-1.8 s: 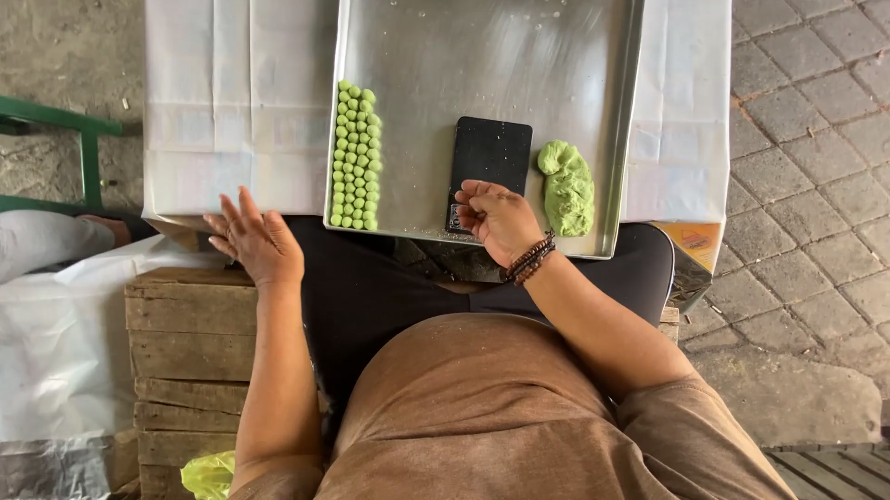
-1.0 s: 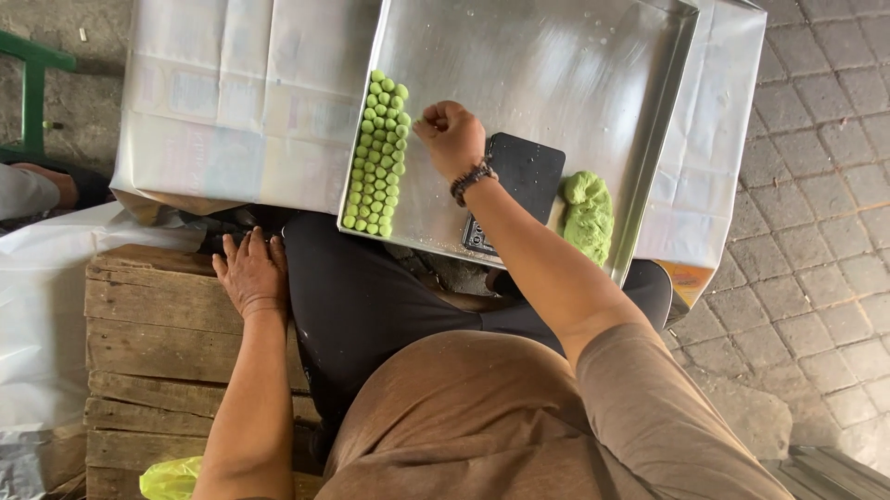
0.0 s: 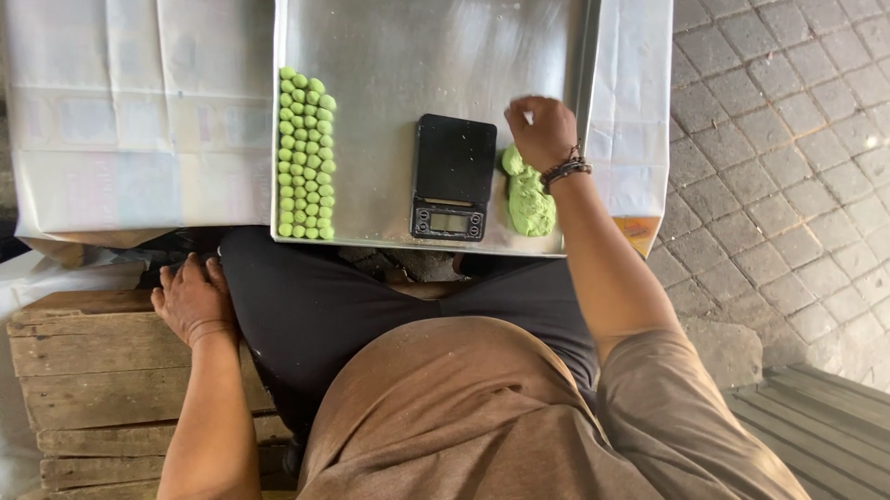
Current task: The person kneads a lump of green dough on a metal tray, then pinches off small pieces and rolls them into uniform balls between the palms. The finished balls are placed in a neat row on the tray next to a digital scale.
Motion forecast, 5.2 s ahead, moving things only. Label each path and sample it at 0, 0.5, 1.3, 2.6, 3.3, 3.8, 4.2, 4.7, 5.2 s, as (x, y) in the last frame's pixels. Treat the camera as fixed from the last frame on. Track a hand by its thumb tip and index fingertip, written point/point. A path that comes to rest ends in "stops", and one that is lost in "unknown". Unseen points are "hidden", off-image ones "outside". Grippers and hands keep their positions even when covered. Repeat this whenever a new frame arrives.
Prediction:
large lump of green dough: (528, 196) (526, 190) (533, 204) (530, 204) (524, 213) (534, 216) (523, 220) (517, 227) (528, 178)
right hand: (508, 107)/(506, 108) (527, 160)/(538, 138) (538, 201)/(536, 183) (527, 198)/(523, 167) (545, 212)/(526, 199) (532, 217)/(541, 209) (521, 236)/(520, 194) (522, 232)/(520, 213) (535, 188)/(524, 149)

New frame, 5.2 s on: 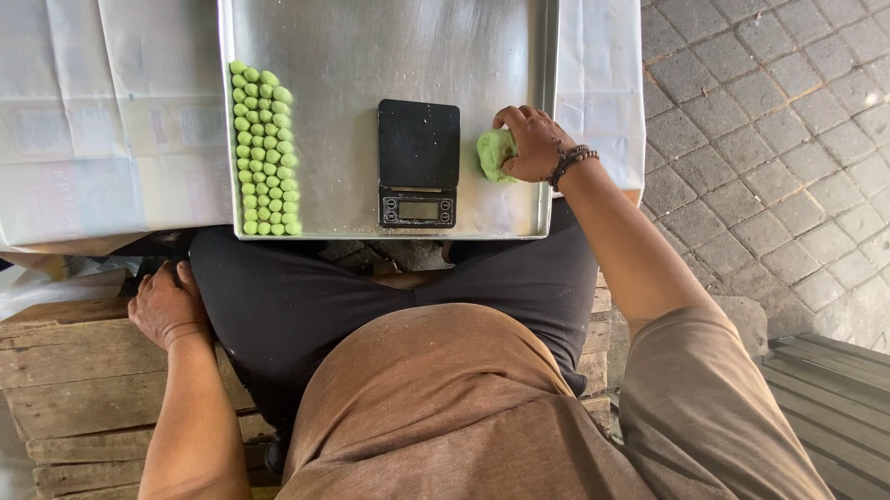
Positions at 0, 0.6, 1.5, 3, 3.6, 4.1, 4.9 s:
large lump of green dough: (499, 156) (499, 165) (497, 176) (490, 134) (482, 147) (478, 133) (501, 164)
right hand: (508, 165)/(496, 127) (506, 169)/(511, 144) (496, 177)/(505, 184) (501, 135)/(488, 109) (456, 149)/(485, 142) (473, 106)/(495, 126) (501, 153)/(502, 98)

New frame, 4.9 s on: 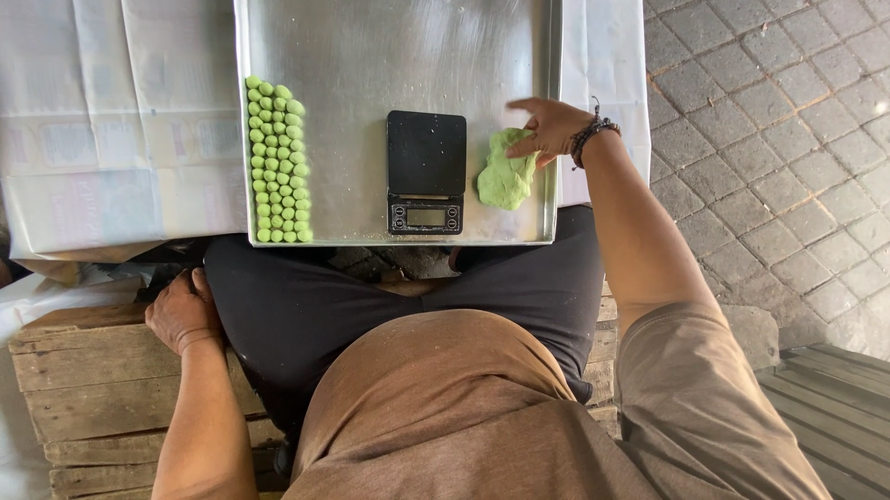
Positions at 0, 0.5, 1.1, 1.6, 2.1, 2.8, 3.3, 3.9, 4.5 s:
large lump of green dough: (508, 169) (509, 152) (508, 152) (496, 173) (493, 175) (507, 171) (496, 199) (493, 193) (499, 220)
left hand: (194, 271)/(195, 279) (192, 272)/(190, 277) (192, 270)/(192, 277) (190, 276)/(187, 276) (185, 288)/(188, 295) (193, 272)/(191, 277) stops
right hand: (508, 158)/(508, 105) (521, 139)/(513, 124) (525, 132)/(518, 140) (496, 146)/(503, 147) (489, 139)/(505, 153) (513, 135)/(506, 127) (495, 202)/(494, 172) (502, 194)/(496, 168) (499, 216)/(491, 195)

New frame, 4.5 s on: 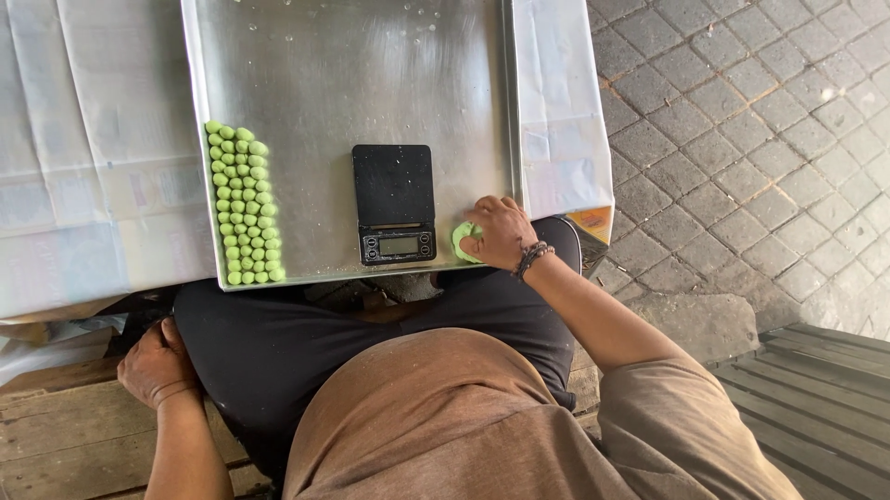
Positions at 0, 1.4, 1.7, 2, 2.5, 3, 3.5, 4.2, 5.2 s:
large lump of green dough: (470, 242) (459, 208) (457, 207) (459, 196) (477, 199) (456, 213) (460, 204) (464, 206) (483, 203)
left hand: (164, 319)/(169, 325) (161, 326)/(166, 336) (158, 332)/(163, 347) (163, 326)/(167, 341) (169, 316)/(173, 325) (167, 321)/(171, 331) stops
right hand: (470, 239)/(461, 218) (446, 205)/(461, 195) (448, 191)/(466, 200) (448, 161)/(471, 182) (485, 188)/(482, 192) (452, 203)/(463, 202) (457, 167)/(477, 194) (459, 203)/(475, 205) (477, 222)/(481, 206)

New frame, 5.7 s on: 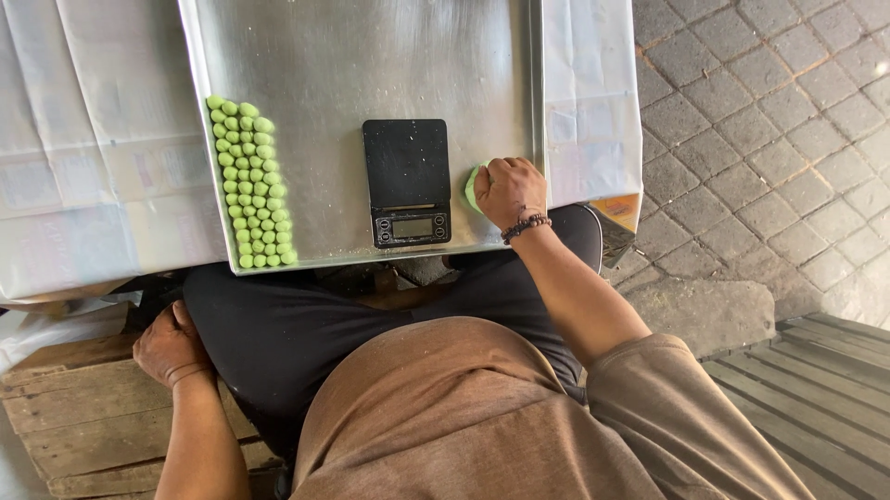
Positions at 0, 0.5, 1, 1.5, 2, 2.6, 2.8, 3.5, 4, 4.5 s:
large lump of green dough: (480, 187) (477, 177) (478, 188) (507, 152) (497, 162) (481, 173) (482, 169) (498, 183) (487, 191) (486, 173)
right hand: (484, 168)/(495, 188) (477, 153)/(483, 149) (476, 153)/(496, 178) (527, 151)/(534, 151) (484, 145)/(521, 141) (475, 151)/(489, 163) (479, 127)/(490, 146) (501, 168)/(505, 162) (477, 188)/(488, 172) (477, 139)/(493, 148)

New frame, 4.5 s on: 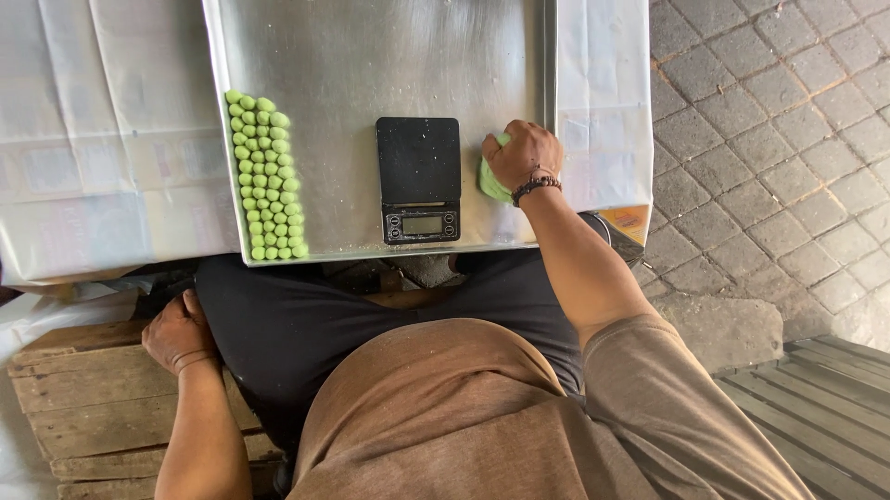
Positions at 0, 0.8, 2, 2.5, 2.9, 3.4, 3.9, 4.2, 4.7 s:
large lump of green dough: (498, 171) (503, 194) (505, 177) (491, 194) (489, 193) (504, 173) (491, 202) (493, 190) (505, 164)
right hand: (491, 136)/(507, 147) (510, 186)/(523, 174) (503, 168)/(513, 153) (480, 192)/(492, 174) (481, 159)/(501, 177) (514, 146)/(513, 148) (480, 198)/(492, 188) (480, 162)/(495, 173) (512, 144)/(517, 116)

